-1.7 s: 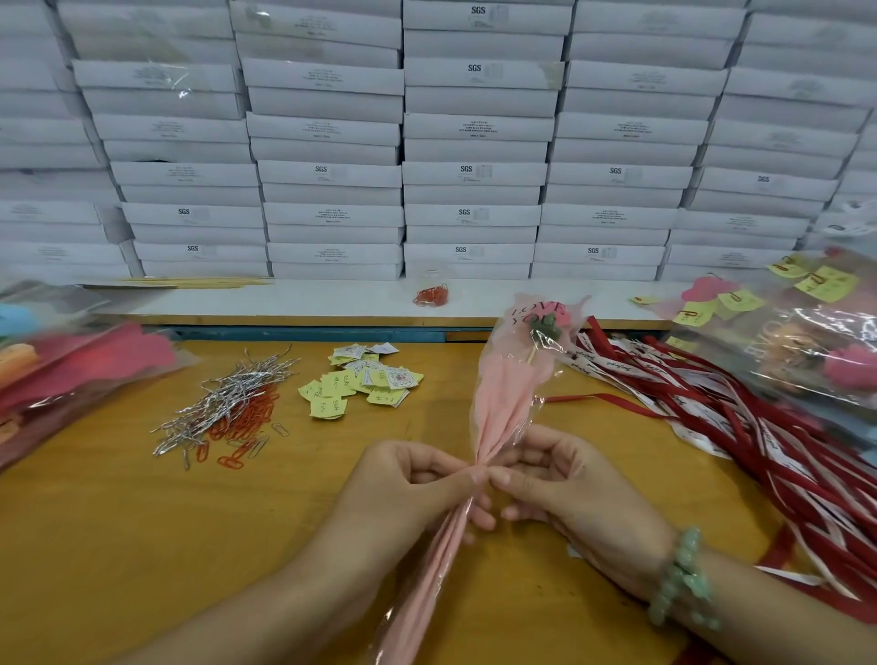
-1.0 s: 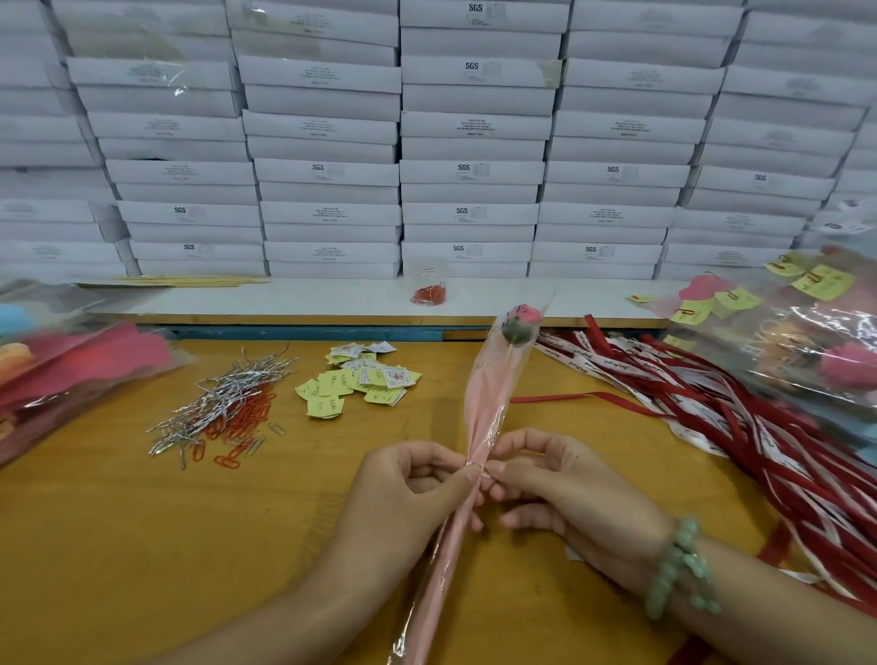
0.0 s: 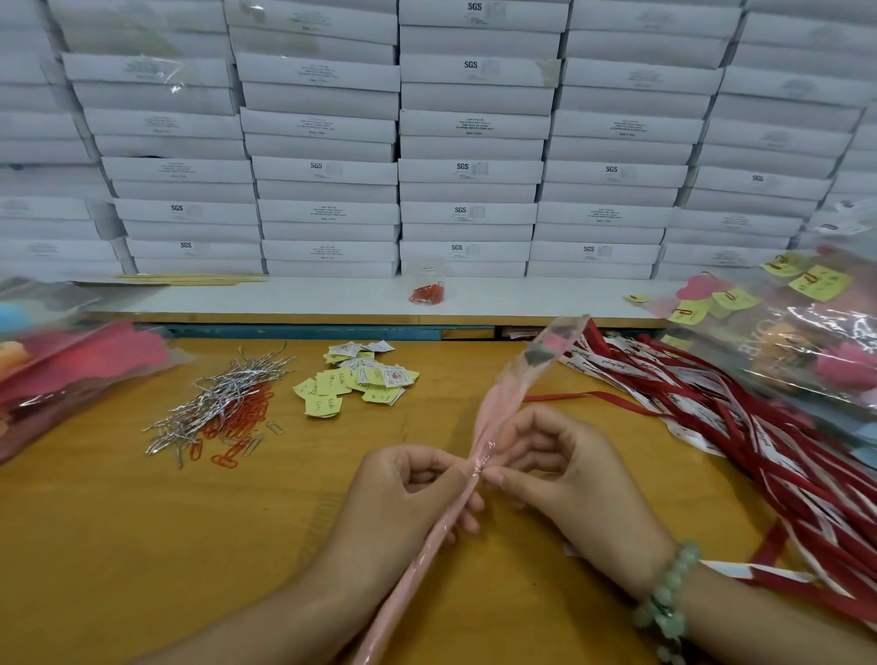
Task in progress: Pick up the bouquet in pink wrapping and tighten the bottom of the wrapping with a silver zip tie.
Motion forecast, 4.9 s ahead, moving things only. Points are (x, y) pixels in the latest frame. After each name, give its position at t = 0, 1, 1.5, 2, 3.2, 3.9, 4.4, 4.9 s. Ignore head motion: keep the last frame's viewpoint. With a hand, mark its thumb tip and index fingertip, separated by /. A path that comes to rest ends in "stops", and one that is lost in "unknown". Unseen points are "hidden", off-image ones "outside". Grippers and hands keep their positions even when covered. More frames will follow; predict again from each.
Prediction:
pink wrapped flower bouquet: (485, 439) (500, 440) (506, 440) (508, 440) (508, 450) (493, 445) (467, 437) (472, 433)
silver twist tie: (478, 468) (485, 473) (485, 466) (486, 469) (486, 482) (483, 487) (470, 477) (476, 479)
left hand: (472, 464)/(486, 480) (486, 473)/(466, 475) (484, 460)/(479, 476) (485, 465)/(475, 476) (491, 497)/(503, 505) (489, 466)/(496, 503) (473, 448)/(484, 485) (477, 446)/(479, 497)
right hand: (480, 479)/(491, 456) (482, 471)/(467, 442) (492, 479)/(472, 447) (494, 478)/(471, 452) (494, 488)/(478, 460) (477, 478)/(475, 459) (474, 492)/(470, 472) (473, 474)/(475, 488)

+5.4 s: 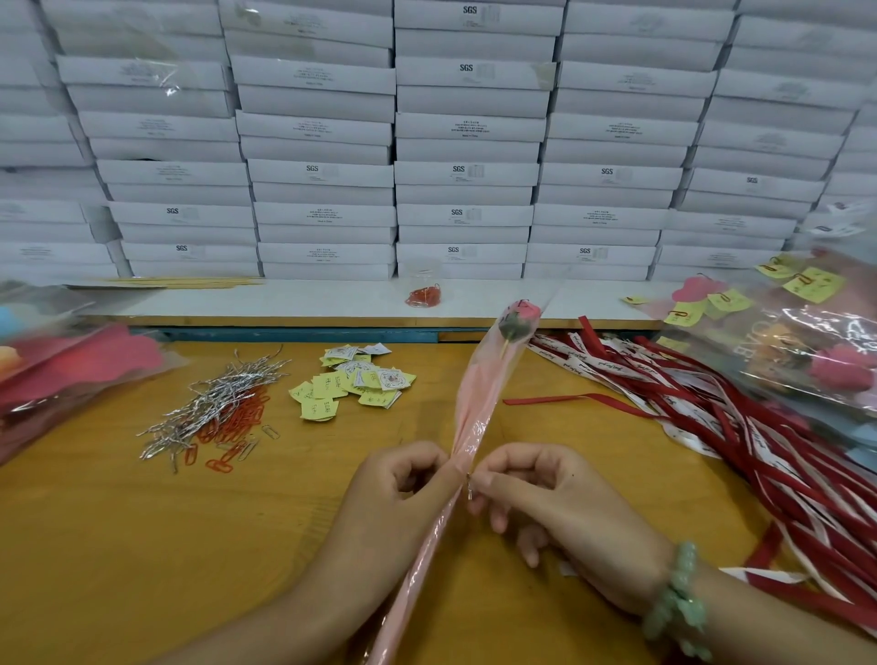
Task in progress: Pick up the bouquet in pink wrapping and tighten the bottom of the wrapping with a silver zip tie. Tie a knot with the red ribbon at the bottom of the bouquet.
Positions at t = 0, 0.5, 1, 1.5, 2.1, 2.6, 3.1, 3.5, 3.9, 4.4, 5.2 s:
pink wrapped flower bouquet: (469, 436) (472, 439) (470, 440) (474, 441) (460, 435) (462, 438) (469, 444) (471, 463) (467, 457) stops
silver twist tie: (469, 481) (473, 482) (468, 482) (475, 478) (466, 471) (470, 474) (468, 474) (463, 502) stops
red ribbon: (600, 398) (600, 398) (600, 398) (600, 398) (549, 399) (548, 434) (700, 528) (704, 532) (454, 498) (393, 451) (438, 465)
left hand: (471, 454)/(468, 502) (476, 457)/(475, 510) (473, 456)/(468, 507) (486, 454)/(480, 511) (466, 445)/(447, 499) (467, 450)/(455, 504) (464, 455)/(456, 498) (457, 507)/(464, 490) (401, 466)/(430, 457) (250, 352)/(263, 354) (443, 433)/(449, 440)
right hand: (467, 479)/(464, 495) (464, 487)/(469, 500) (468, 490)/(472, 489) (467, 481)/(473, 508) (579, 408)/(557, 389) (562, 424)/(561, 420) (472, 505)/(470, 498) (475, 508)/(480, 497) (478, 507)/(481, 496) (476, 505)/(479, 498) (463, 535)/(475, 533)

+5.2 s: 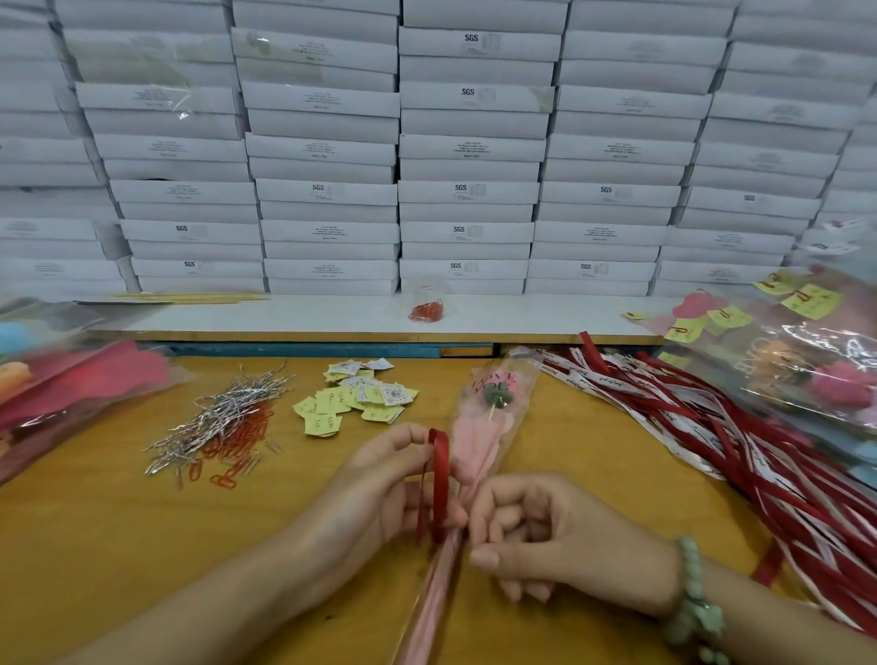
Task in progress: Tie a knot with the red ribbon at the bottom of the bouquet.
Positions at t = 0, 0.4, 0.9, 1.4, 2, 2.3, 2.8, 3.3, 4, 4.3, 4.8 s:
red ribbon: (440, 483) (451, 501) (491, 483) (485, 475) (466, 484) (463, 483) (465, 493) (470, 494) (472, 484) (474, 489) (468, 473)
left hand: (445, 450)/(451, 456) (470, 481)/(448, 481) (479, 498)/(456, 486) (456, 481)/(467, 477) (463, 467)/(482, 480) (458, 464)/(458, 467) (474, 492)/(467, 475) (486, 515)/(482, 495) (465, 493)/(456, 481) (468, 498)/(452, 484) (449, 471)/(448, 465)
right hand: (465, 553)/(476, 551) (465, 502)/(459, 489) (520, 435)/(515, 439) (522, 430)/(497, 480) (505, 449)/(501, 410) (478, 489)/(477, 493) (462, 518)/(475, 488) (480, 510)/(475, 486) (478, 482)/(476, 464) (476, 494)/(482, 468) (508, 458)/(503, 445)

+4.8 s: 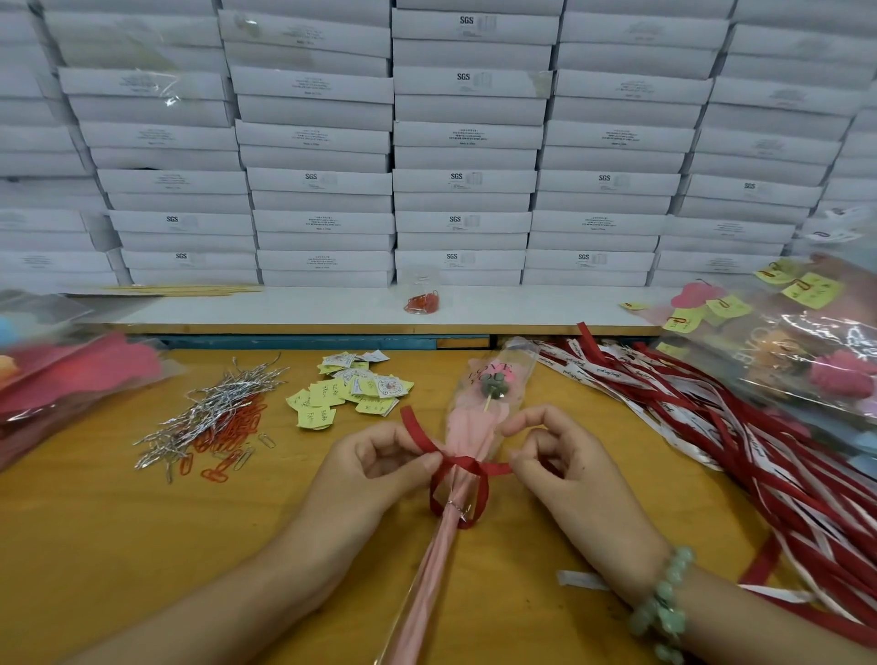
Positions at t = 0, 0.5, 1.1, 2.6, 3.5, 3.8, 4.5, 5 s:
red ribbon: (462, 466) (458, 495) (471, 509) (464, 500) (464, 508) (462, 510) (460, 496) (463, 507)
left hand: (442, 463)/(442, 458) (387, 448)/(373, 469) (456, 508)/(436, 511) (449, 449)/(468, 450) (446, 468)/(472, 465) (448, 463)/(475, 440) (458, 500)/(477, 526) (479, 494)/(491, 519)
right hand: (503, 451)/(498, 437) (533, 494)/(500, 468) (489, 493)/(487, 491) (476, 509)/(476, 509) (475, 499)/(472, 491) (474, 499)/(469, 496) (483, 469)/(469, 468) (489, 450)/(470, 454)

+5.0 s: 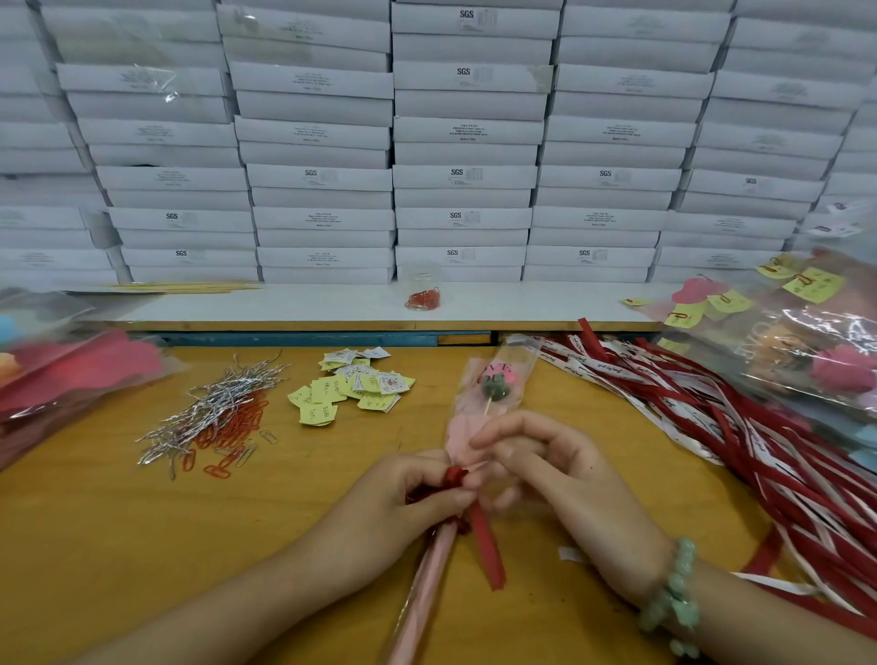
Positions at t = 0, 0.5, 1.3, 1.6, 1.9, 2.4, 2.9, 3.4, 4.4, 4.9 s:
pink wrapped flower bouquet: (462, 458) (462, 458) (462, 458) (462, 458) (462, 458) (462, 458) (462, 458) (462, 458) (501, 500) (490, 534)
red ribbon: (466, 502) (466, 503) (462, 495) (466, 497) (477, 502) (478, 494) (482, 492) (494, 490) (510, 554) (506, 626)
left hand: (481, 489)/(494, 513) (475, 485)/(479, 531) (462, 488)/(462, 472) (469, 507)/(475, 487) (476, 507)/(485, 488) (469, 499)/(474, 487) (467, 505)/(476, 491) (466, 503)/(477, 498) (450, 462)/(465, 451) (460, 479)/(491, 469)
right hand: (491, 445)/(473, 449) (471, 487)/(469, 489) (460, 502)/(473, 492) (465, 507)/(472, 466) (473, 501)/(469, 474) (474, 492)/(477, 467) (479, 475)/(496, 450) (518, 472)/(507, 438) (512, 430)/(494, 460) (518, 423)/(503, 418)

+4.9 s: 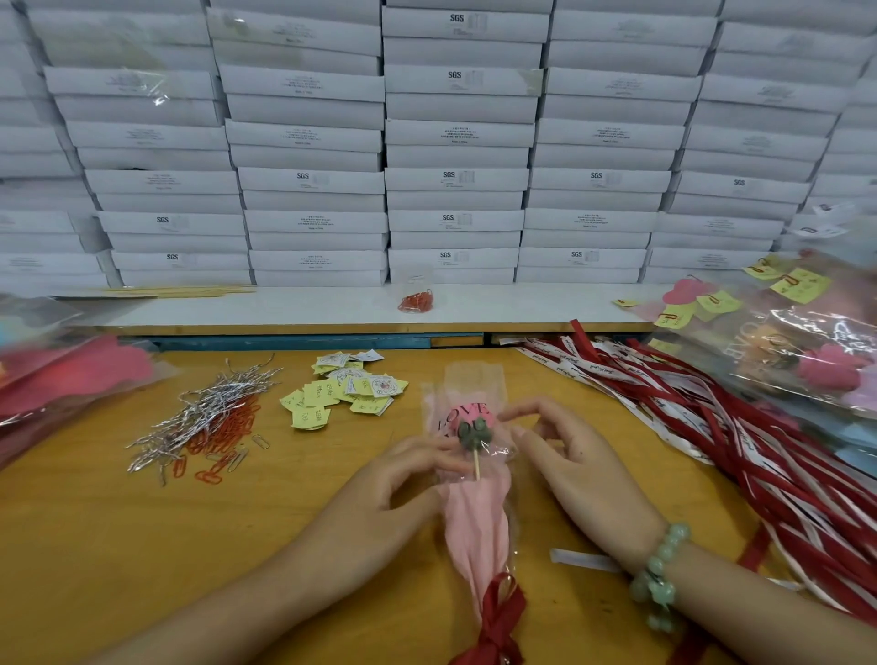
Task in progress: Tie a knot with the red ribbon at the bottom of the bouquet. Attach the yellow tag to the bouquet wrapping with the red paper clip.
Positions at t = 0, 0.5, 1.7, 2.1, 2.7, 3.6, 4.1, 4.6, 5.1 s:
pink wrapped flower bouquet: (480, 537) (500, 544) (466, 560) (465, 559) (466, 560) (461, 555) (461, 555) (454, 555) (463, 563)
red ribbon: (497, 628) (526, 636) hidden hidden hidden hidden hidden hidden hidden
yellow paper tag: (310, 417) (310, 417) (310, 417) (311, 416) (307, 416) (426, 422) (471, 462) (495, 456) (502, 428)
left hand: (452, 482)/(482, 472) (451, 491)/(482, 450) (252, 374)/(276, 372) (309, 422)/(326, 410) (278, 444)/(286, 442) (380, 442)/(415, 434) (415, 473)/(463, 460) (424, 489)/(465, 458) (452, 506)/(491, 478)
right hand: (510, 425)/(494, 420) (504, 448)/(504, 396) (492, 462)/(489, 481) (491, 463)/(488, 481) (489, 465)/(488, 483) (513, 433)/(502, 442) (485, 463)/(483, 442) (503, 439)/(485, 438) (493, 410)/(497, 393)

